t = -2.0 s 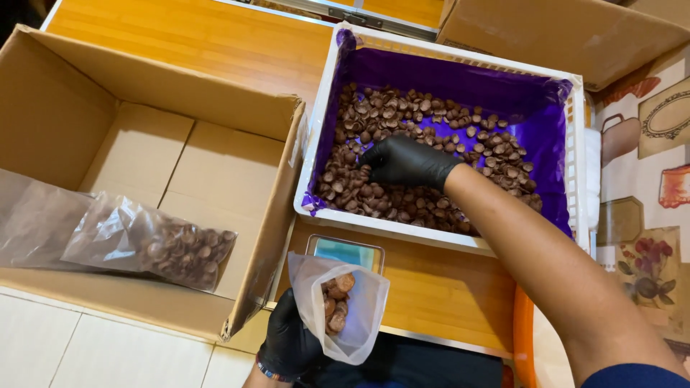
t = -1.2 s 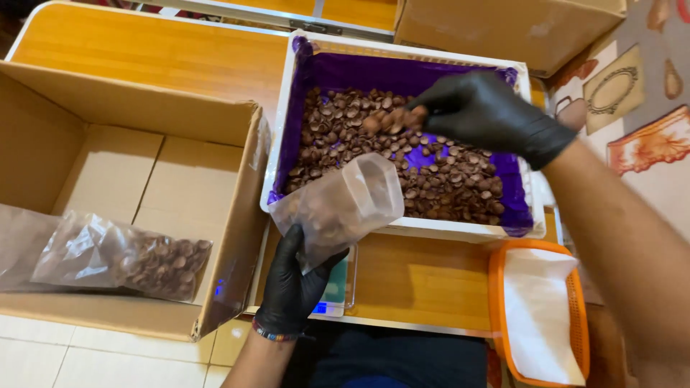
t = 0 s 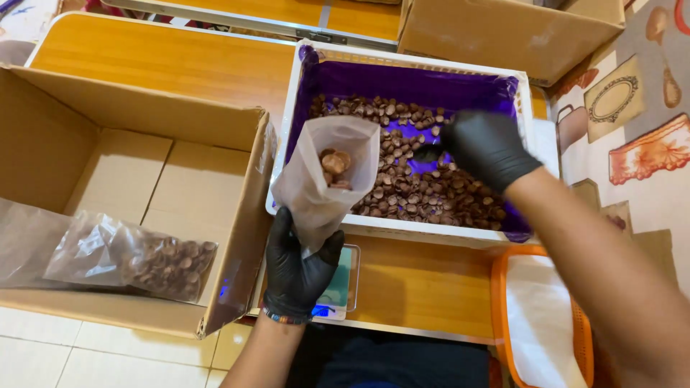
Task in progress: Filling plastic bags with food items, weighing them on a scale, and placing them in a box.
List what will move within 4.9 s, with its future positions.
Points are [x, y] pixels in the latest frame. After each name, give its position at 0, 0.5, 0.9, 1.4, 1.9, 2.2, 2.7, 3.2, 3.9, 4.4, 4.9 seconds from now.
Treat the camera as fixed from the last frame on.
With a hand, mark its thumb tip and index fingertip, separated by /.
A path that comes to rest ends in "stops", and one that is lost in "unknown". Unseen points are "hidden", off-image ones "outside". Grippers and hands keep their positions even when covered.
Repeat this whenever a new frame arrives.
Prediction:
translucent plastic bag of chocolate cereal: [326, 181] [301, 197] [305, 194] [339, 179] [373, 166] [387, 162] [351, 182] [356, 229] [392, 307] [382, 288] [383, 300]
small black plastic spoon: [436, 151] hidden hidden hidden [504, 90] [448, 106] [427, 173] [422, 193] stops
left hand: [284, 211]/[302, 196] [267, 225]/[287, 204] [269, 220]/[291, 200] [299, 199]/[312, 185] [341, 188]/[345, 169] [351, 186]/[364, 163] [312, 205]/[329, 195] [313, 247]/[338, 229] [346, 305]/[367, 281] [344, 296]/[356, 268] [326, 314]/[377, 330]
right hand: [449, 146]/[447, 146] [369, 192]/[363, 196] [355, 191]/[346, 190] [391, 165]/[382, 152] [520, 96]/[518, 73] [436, 106]/[459, 90] [440, 181]/[441, 176] [417, 253]/[400, 240] [408, 286]/[400, 269] [425, 346]/[426, 331] [407, 313]/[400, 296]

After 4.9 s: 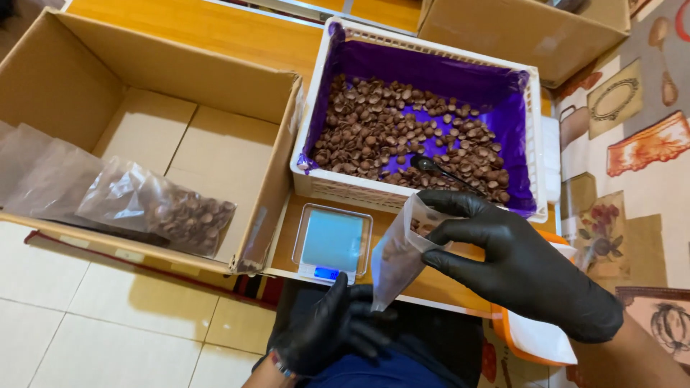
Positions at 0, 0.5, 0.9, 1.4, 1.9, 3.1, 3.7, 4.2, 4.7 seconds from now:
translucent plastic bag of chocolate cereal: [404, 251] [346, 226] [345, 240] [346, 244] [346, 244] [346, 244] [348, 236] [382, 233] [445, 246]
left hand: [342, 272]/[387, 293] [295, 285]/[298, 277] [303, 281]/[290, 272] [336, 317]/[326, 329] [336, 312]/[323, 331] [334, 311]/[317, 332] [335, 317]/[321, 334] [329, 260]/[320, 219] [441, 247]/[447, 214]
right hand: [429, 258]/[422, 245] [365, 242]/[369, 236] [374, 271]/[372, 249] [431, 275]/[425, 275] [418, 278]/[411, 275] [386, 275]/[391, 264] [383, 251]/[386, 249] [430, 245]/[431, 236] [489, 200]/[474, 191]

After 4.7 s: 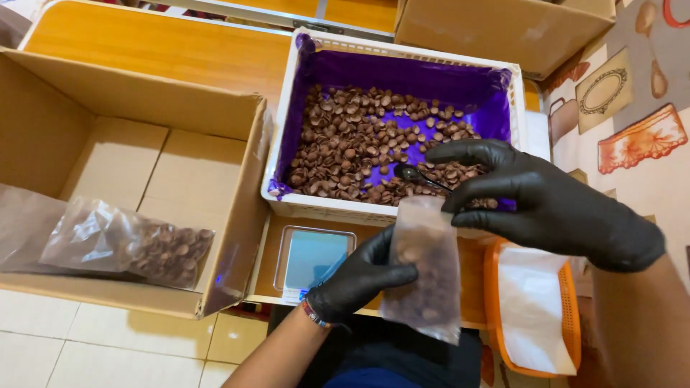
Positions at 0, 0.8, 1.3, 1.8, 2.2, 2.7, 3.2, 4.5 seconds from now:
translucent plastic bag of chocolate cereal: [423, 267] [432, 234] [431, 231] [428, 228] [427, 240] [437, 275] [417, 289] [393, 345]
left hand: [417, 269]/[425, 229] [425, 223]/[436, 203] [413, 213]/[424, 199] [414, 214]/[424, 199] [423, 270]/[422, 221] [421, 304]/[428, 245] [401, 323]/[410, 263] [365, 357]/[396, 316]
right hand: [461, 221]/[445, 212] [456, 175]/[450, 169] [450, 168]/[446, 166] [454, 170]/[451, 165] [484, 238]/[480, 235] [441, 262]/[430, 237] [442, 267]/[426, 237] [410, 308]/[371, 271]

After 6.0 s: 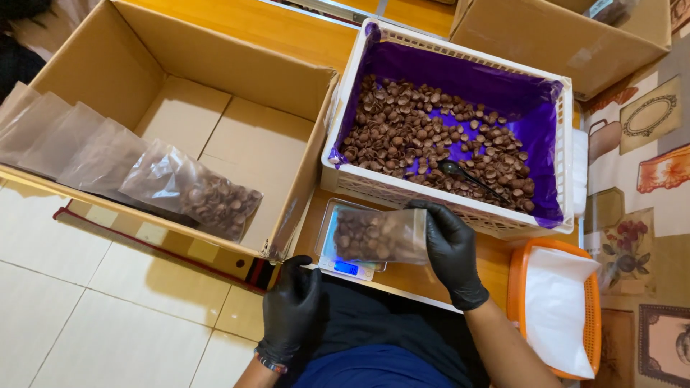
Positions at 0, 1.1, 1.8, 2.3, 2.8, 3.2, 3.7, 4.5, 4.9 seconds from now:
translucent plastic bag of chocolate cereal: [378, 235] [373, 236] [373, 236] [373, 236] [373, 236] [373, 236] [373, 236] [411, 223] [441, 247]
left hand: [316, 273]/[310, 261] [322, 268]/[310, 242] [316, 269]/[310, 243] [316, 273]/[311, 245] [317, 273]/[312, 247] [319, 274]/[312, 246] [315, 274]/[309, 245] [335, 266]/[363, 276] [395, 244]/[421, 213]
right hand: [425, 218]/[414, 205] [438, 243]/[445, 218] [416, 279]/[427, 246] [407, 281]/[421, 245] [400, 281]/[412, 248] [401, 279]/[407, 250] [409, 277]/[417, 255] [426, 221]/[428, 220] [499, 210]/[488, 212]

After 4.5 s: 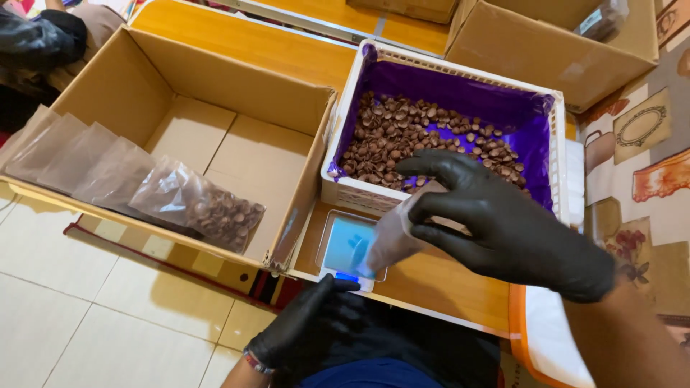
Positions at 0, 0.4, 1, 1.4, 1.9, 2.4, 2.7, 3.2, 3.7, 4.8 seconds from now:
translucent plastic bag of chocolate cereal: [402, 232] [432, 254] [454, 218] [461, 219] [458, 219] [450, 215] [448, 217] [466, 271] [452, 301] [411, 301]
left hand: [334, 276]/[362, 286] [391, 254]/[416, 223] [453, 222]/[455, 200] [449, 211]/[461, 203] [443, 205]/[451, 183] [447, 220]/[447, 192] [441, 225]/[441, 200] [442, 289]/[448, 243] [428, 315]/[447, 275] [380, 279]/[406, 260]
right hand: [415, 229]/[418, 228] [483, 217]/[474, 220] [494, 168]/[486, 163] [481, 163]/[474, 156] [477, 163]/[471, 159] [486, 169]/[480, 162] [499, 187]/[491, 174] [503, 230]/[477, 236] [493, 265]/[458, 239] [462, 308]/[459, 306]

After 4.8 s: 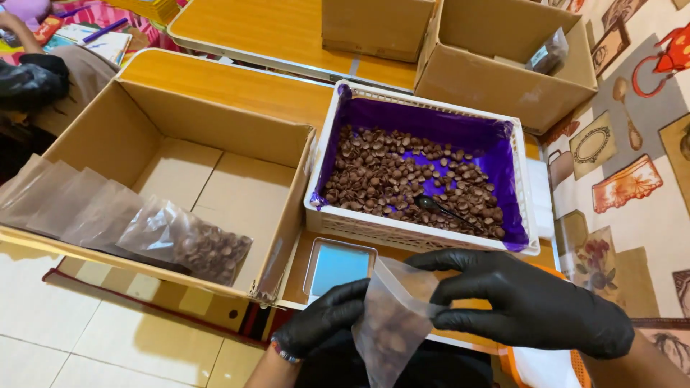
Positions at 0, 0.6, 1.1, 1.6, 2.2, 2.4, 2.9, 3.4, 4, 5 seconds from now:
translucent plastic bag of chocolate cereal: [392, 321] [358, 255] [353, 274] [356, 276] [356, 276] [356, 276] [356, 276] [353, 269] [390, 342] [412, 365]
left hand: [364, 302]/[390, 282] [313, 330]/[311, 299] [302, 295]/[310, 292] [302, 289]/[310, 301] [300, 292]/[309, 298] [300, 292]/[310, 300] [302, 290]/[311, 304] [303, 289]/[310, 306] [368, 377]/[366, 279] [397, 373]/[414, 355]
right hand: [438, 323]/[437, 322] [381, 259]/[381, 257] [389, 303]/[386, 295] [427, 297]/[423, 286] [430, 307]/[429, 288] [425, 307]/[425, 287] [398, 307]/[400, 295] [385, 286]/[387, 287] [424, 351]/[420, 346] [439, 310]/[387, 323]

